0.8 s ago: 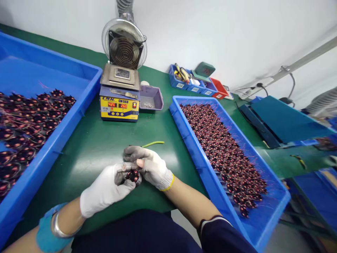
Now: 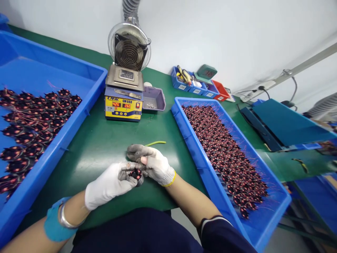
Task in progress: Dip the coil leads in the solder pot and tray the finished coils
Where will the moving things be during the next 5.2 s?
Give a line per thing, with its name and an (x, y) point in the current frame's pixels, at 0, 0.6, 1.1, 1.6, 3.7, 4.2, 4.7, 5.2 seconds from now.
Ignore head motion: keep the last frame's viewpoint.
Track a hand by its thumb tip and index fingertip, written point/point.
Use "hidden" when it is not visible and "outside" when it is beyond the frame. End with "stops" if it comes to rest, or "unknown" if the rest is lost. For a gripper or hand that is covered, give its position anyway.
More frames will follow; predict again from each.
black coil with copper windings: (137, 175) (137, 175) (137, 175) (137, 176) (267, 197) hidden hidden hidden
right hand: (141, 158)/(135, 154) (140, 160)/(137, 159) (140, 159)/(138, 160) (141, 159)/(139, 161) (240, 190)/(236, 183) unknown

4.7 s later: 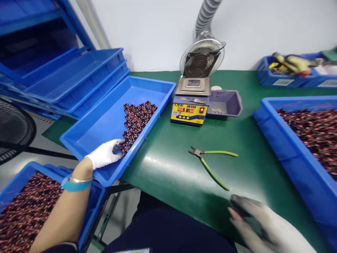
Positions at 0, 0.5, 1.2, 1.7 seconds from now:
black coil with copper windings: (119, 148) (113, 150) (196, 165) (200, 163)
left hand: (120, 154)/(121, 141) (118, 153)/(118, 148) (203, 168)/(190, 157) (207, 164)/(212, 149)
right hand: (232, 209)/(227, 198) (217, 196)/(212, 186) (195, 174)/(196, 156) (201, 180)/(198, 157)

